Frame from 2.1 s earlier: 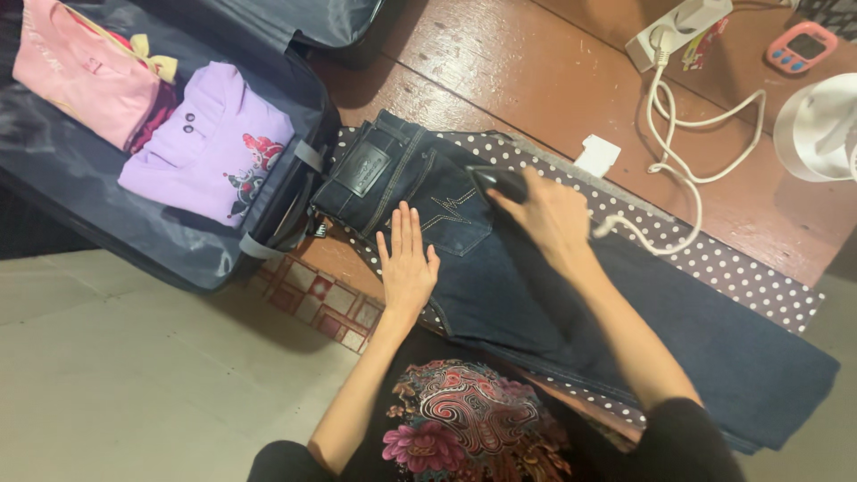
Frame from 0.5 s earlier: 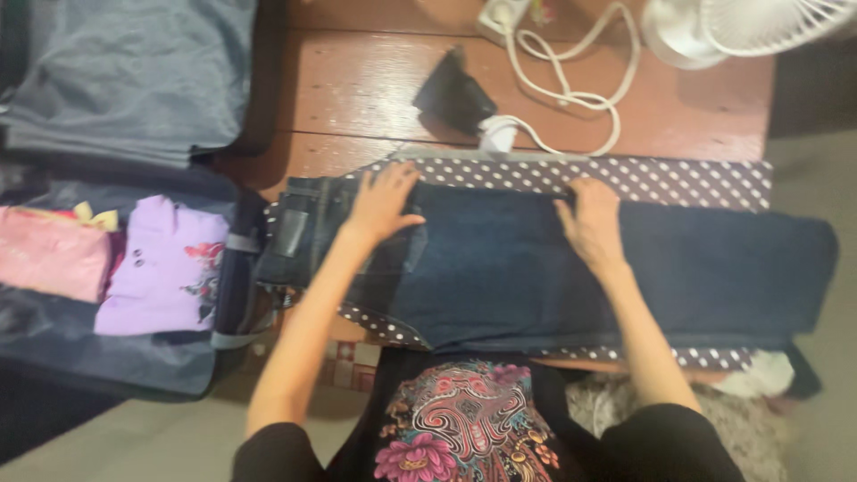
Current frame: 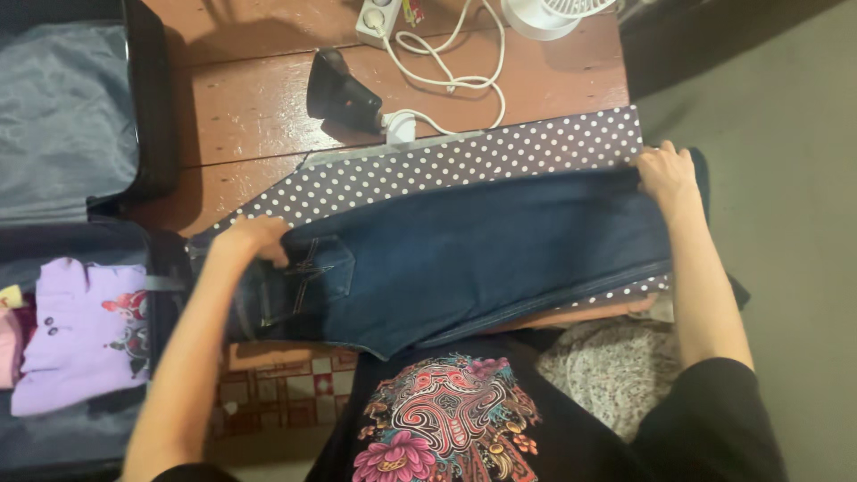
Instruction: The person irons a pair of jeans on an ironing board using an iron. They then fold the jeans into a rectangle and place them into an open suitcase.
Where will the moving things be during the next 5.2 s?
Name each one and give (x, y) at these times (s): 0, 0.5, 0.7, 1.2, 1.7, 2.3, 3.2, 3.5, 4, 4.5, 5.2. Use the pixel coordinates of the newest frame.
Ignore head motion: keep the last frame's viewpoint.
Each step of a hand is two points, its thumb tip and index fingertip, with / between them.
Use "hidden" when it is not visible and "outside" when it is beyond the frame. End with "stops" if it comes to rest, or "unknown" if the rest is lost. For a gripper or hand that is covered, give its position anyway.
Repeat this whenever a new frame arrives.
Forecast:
dark blue jeans: (462, 254) (366, 174) (311, 191) (316, 247) (326, 246) (277, 260) stops
black iron with white cord: (341, 94) (341, 94) (341, 94) (341, 94) (341, 94) (341, 94) (316, 101) (347, 127) (510, 173) (555, 181) (520, 193)
left hand: (280, 265)/(290, 239) (71, 299)/(66, 293) (48, 356)/(55, 359) (259, 319)/(245, 300) (249, 301)/(255, 281) (267, 316)/(273, 298) (369, 237)/(348, 208) (314, 250)/(302, 226) (326, 238)/(312, 219) stops
right hand: (646, 185)/(639, 167) (663, 142)/(654, 133) (615, 193)/(602, 177) (563, 238)/(550, 216) (591, 229)/(585, 214) (517, 230)/(516, 206) (337, 118)/(349, 91) (367, 178)/(362, 154) (493, 195)/(525, 183) (542, 161)/(574, 158) (508, 215)/(537, 195)

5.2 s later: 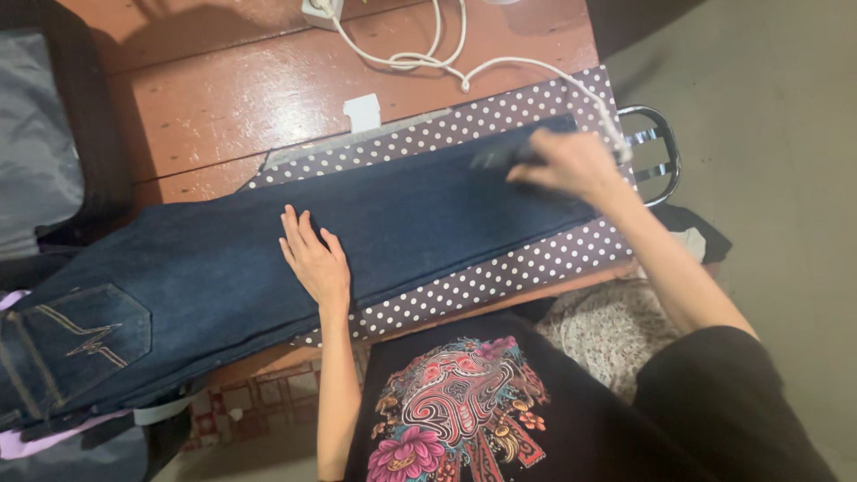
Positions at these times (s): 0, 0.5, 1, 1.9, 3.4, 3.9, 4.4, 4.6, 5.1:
black iron with white cord: (529, 158) (515, 206) (503, 211) (446, 171) (346, 276) (262, 298) (297, 299) (263, 304) (249, 299)
left hand: (323, 231)/(305, 212) (321, 232)/(305, 213) (323, 238)/(302, 219) (309, 253)/(289, 232) (217, 353)/(200, 357) (189, 340)/(168, 374) (149, 371)/(98, 388) (161, 371)/(126, 376) (145, 385)/(104, 400)
right hand: (514, 183)/(542, 157) (494, 223)/(525, 199) (475, 243)/(499, 216) (418, 204)/(440, 177) (341, 301)/(363, 267) (268, 317)/(286, 283) (307, 319)/(324, 284) (283, 321)/(300, 289) (267, 322)/(274, 291)

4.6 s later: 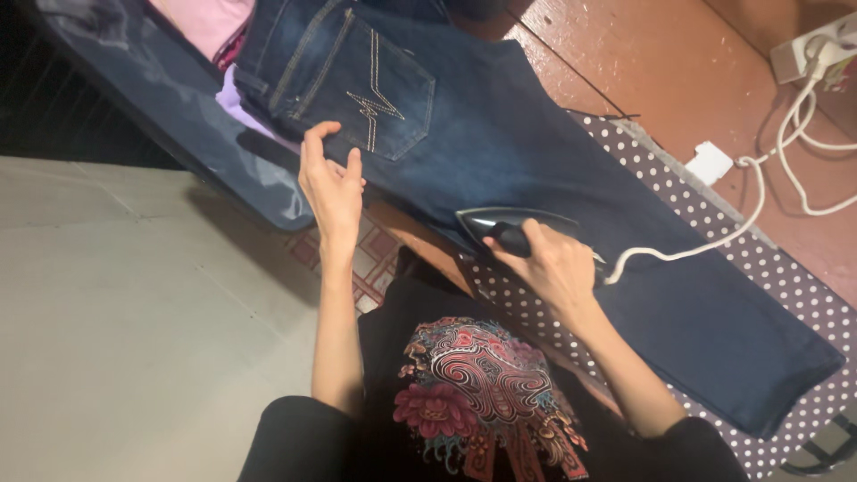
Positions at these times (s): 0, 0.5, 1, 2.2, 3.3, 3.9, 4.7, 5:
dark blue jeans: (536, 174) (536, 174) (536, 174) (536, 174) (550, 241) (654, 315) (673, 338) (728, 357)
black iron with white cord: (520, 233) (493, 204) (566, 126) (723, 28) (695, 105) stops
left hand: (358, 153)/(336, 127) (341, 152)/(313, 129) (471, 251)/(482, 228) (462, 249)/(474, 234) (323, 110)/(304, 84) (469, 199)/(439, 177) (452, 208)/(414, 174) (525, 226)/(512, 186)
right hand: (487, 243)/(526, 239) (460, 218)/(492, 205) (528, 123)/(565, 110) (742, 24)/(736, 24) (748, 346)/(732, 364) (626, 376)/(658, 349) (628, 415)/(641, 379) (628, 331)/(652, 300)

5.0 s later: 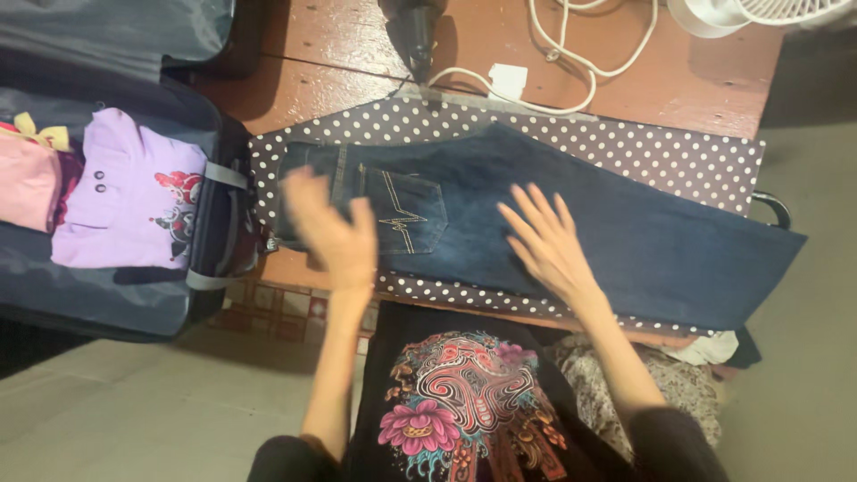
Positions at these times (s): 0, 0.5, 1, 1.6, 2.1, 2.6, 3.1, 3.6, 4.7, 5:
black iron with white cord: (412, 33) (412, 33) (442, 46) (549, 187) (498, 141) (547, 167) (442, 169) (487, 170) (512, 276) (443, 261)
left hand: (365, 205)/(324, 180) (420, 193)/(417, 154) (407, 189)/(398, 157) (433, 200)/(430, 159) (440, 200)/(432, 162) (439, 196)/(428, 158) (393, 205)/(366, 172) (390, 200)/(363, 167) (376, 200)/(354, 165) (362, 201)/(330, 172)
right hand: (510, 241)/(504, 204) (435, 103)/(458, 59) (468, 89)/(468, 56) (524, 188)/(562, 177) (480, 130)/(516, 113) (523, 157)/(561, 138) (417, 183)/(441, 159) (467, 186)/(497, 163) (492, 297)/(522, 278) (426, 288)/(447, 266)

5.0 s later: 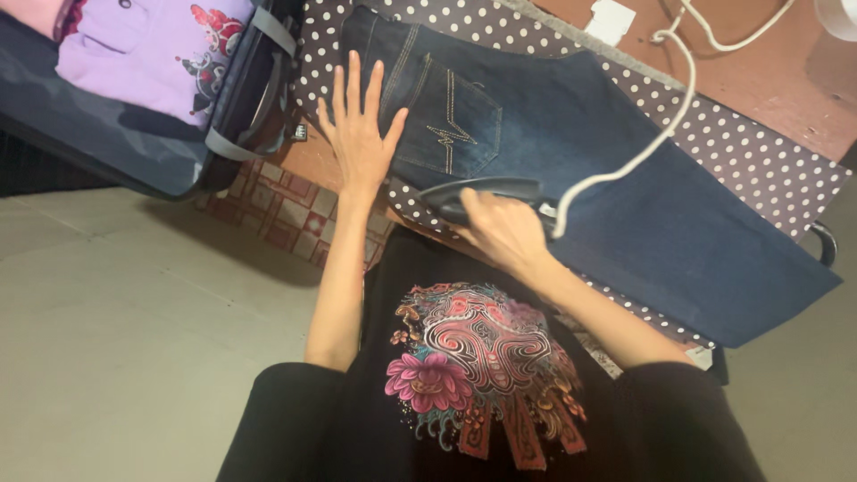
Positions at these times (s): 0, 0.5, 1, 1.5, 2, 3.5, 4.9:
black iron with white cord: (482, 201) (506, 173) (503, 122) (490, 91) (563, 129) (692, 178) (714, 223)
left hand: (404, 112)/(378, 65) (416, 192)/(420, 175) (436, 210)/(440, 192) (457, 175)/(424, 128) (456, 174)/(425, 127) (503, 152)/(509, 101) (492, 131)/(496, 84)
right hand: (450, 226)/(479, 209) (474, 195)/(506, 174) (471, 132)/(515, 114) (457, 91)/(501, 79) (526, 122)/(571, 114) (662, 168)/(717, 165) (688, 197)/(736, 214)

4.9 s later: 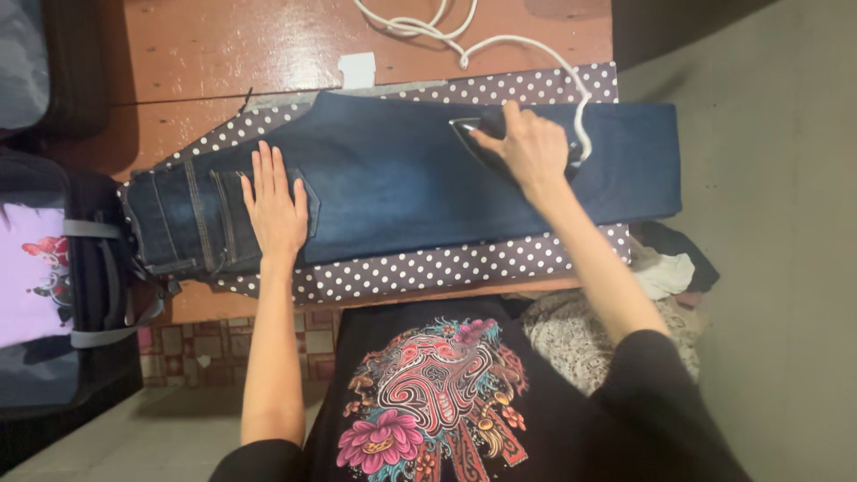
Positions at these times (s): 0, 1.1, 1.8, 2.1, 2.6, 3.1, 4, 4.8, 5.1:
dark blue jeans: (408, 181) (408, 181) (408, 181) (408, 181) (408, 181) (417, 181) (424, 195) (382, 192) (427, 206)
black iron with white cord: (509, 141) (567, 131) (455, 217) (582, 182) (362, 215) (295, 79) (227, 22) stops
left hand: (298, 181)/(273, 148) (296, 177)/(269, 141) (296, 181)/(272, 145) (295, 181)/(269, 146) (234, 218)/(186, 192) (220, 234)/(148, 226) (172, 222)/(132, 222) (501, 293)/(501, 236) (539, 306)/(533, 247)
right hand: (476, 135)/(518, 123) (543, 100)/(590, 103) (430, 228)/(464, 214) (554, 169)/(592, 164) (336, 253)/(362, 219) (275, 110)/(293, 69) (326, 79)/(343, 49) (613, 229)/(614, 223) (657, 219)/(690, 211)

